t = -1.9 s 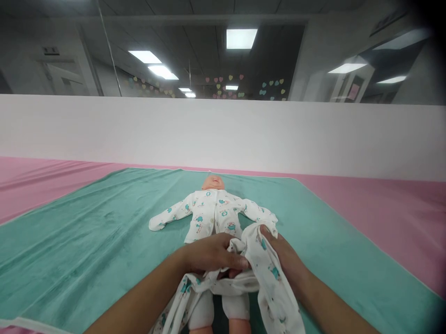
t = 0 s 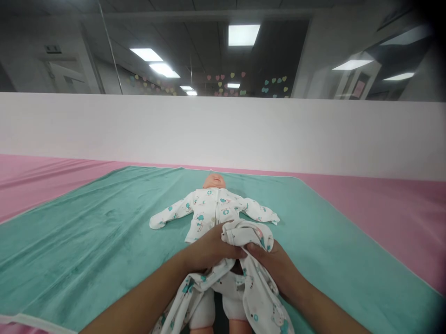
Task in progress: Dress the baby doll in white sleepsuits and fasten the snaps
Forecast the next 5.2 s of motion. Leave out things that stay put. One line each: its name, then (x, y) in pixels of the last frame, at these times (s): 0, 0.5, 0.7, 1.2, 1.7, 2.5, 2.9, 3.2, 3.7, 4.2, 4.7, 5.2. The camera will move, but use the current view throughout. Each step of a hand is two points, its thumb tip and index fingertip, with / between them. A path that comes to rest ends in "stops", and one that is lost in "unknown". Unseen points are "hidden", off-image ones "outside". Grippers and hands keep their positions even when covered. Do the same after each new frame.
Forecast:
white patterned baby pants: (242, 269) (235, 274) (235, 273) (246, 277) (235, 276) (250, 274) (243, 270) (242, 272) (249, 260) (248, 258) (252, 263) (250, 273)
left hand: (248, 256)/(255, 235) (244, 242)/(252, 226) (245, 241)/(255, 233) (250, 273)/(259, 251) (241, 250)/(255, 248) (254, 295)/(255, 273) (250, 263)/(261, 249) (246, 266)/(252, 253) (261, 283)/(267, 265) (247, 252)/(253, 226) (244, 246)/(242, 237) (241, 249)/(248, 233)
right hand: (248, 241)/(238, 229) (247, 278)/(232, 247) (254, 251)/(238, 238) (263, 234)/(244, 226) (259, 293)/(232, 244) (265, 233)/(243, 231) (267, 250)/(239, 239) (262, 322)/(235, 271) (258, 250)/(255, 249) (274, 233)/(253, 239) (274, 217)/(253, 214) (247, 267)/(232, 241)

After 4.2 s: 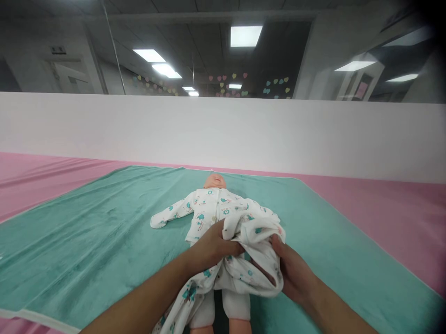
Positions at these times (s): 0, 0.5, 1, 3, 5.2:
white patterned baby pants: (247, 258) (251, 263) (249, 273) (246, 242) hidden
left hand: (246, 251)/(253, 226) (244, 246)/(242, 236) (240, 249)/(248, 233) (261, 300)/(277, 259) (281, 260)/(304, 308)
right hand: (273, 234)/(253, 239) (274, 218)/(253, 214) (246, 267)/(232, 240) (251, 261)/(244, 245) unknown

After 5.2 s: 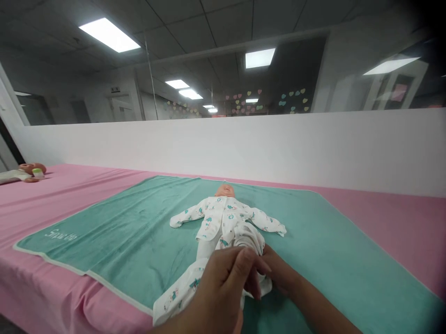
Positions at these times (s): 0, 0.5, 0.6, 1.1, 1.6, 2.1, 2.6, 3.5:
white patterned baby pants: hidden (250, 248) (251, 247) (258, 264) (258, 262) (254, 258) stops
left hand: (247, 240)/(267, 279) (249, 258)/(252, 267) (246, 251)/(251, 254) (246, 245)/(256, 237) (253, 256)/(257, 245) (244, 254)/(253, 261) (244, 254)/(255, 252) (243, 250)/(251, 248)

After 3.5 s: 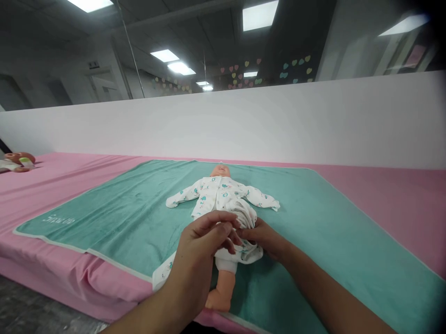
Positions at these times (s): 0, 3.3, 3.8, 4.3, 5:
white patterned baby pants: (244, 232) (223, 298) (232, 301) (229, 298) (234, 317)
left hand: (231, 223)/(239, 220) (218, 313)/(222, 283) (224, 313)/(233, 272) (215, 287)/(227, 243) unknown
right hand: (236, 233)/(234, 226) (237, 284)/(239, 267) (250, 281)/(244, 256) (256, 261)/(242, 244) (256, 264)/(244, 254)

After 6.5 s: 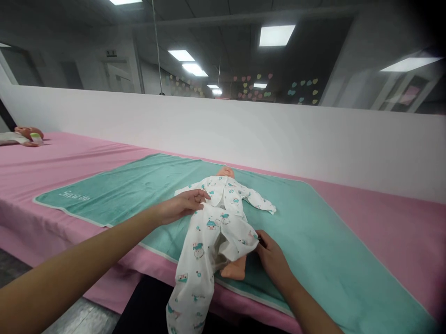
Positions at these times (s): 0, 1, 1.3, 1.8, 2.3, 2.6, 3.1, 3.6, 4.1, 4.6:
white patterned baby pants: (213, 246) (212, 236) (210, 234) (210, 234) (211, 233) (212, 236) (218, 232) (213, 231) (220, 231) (219, 232)
right hand: (255, 241)/(250, 238) (225, 194)/(221, 198) (220, 200)/(214, 201) (220, 206)/(214, 204) (219, 209)/(210, 205) (215, 227)/(208, 219) (225, 197)/(218, 200) (216, 214)/(210, 214) (227, 198)/(214, 203) (213, 229)/(210, 222)

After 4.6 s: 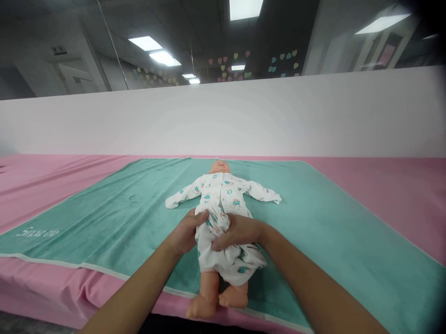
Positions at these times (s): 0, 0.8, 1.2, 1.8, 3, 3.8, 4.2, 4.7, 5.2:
white patterned baby pants: (224, 249) (226, 245) (220, 245) (230, 262) (205, 299) (210, 293) (210, 268) (215, 272) (211, 283)
left hand: (211, 212)/(222, 211) (217, 230)/(224, 216) (204, 233)/(211, 221) (206, 255)/(222, 222) (187, 330)/(197, 289) (202, 322)/(196, 275) (193, 278)/(183, 251) (196, 266)/(196, 272) (188, 291)/(183, 298)
right hand: (216, 247)/(211, 237) (216, 228)/(211, 216) (217, 235)/(213, 226) (214, 249)/(207, 239) (211, 288)/(197, 262) (210, 291)/(194, 254) (221, 271)/(197, 245) (218, 233)/(210, 230) (216, 256)/(214, 248)

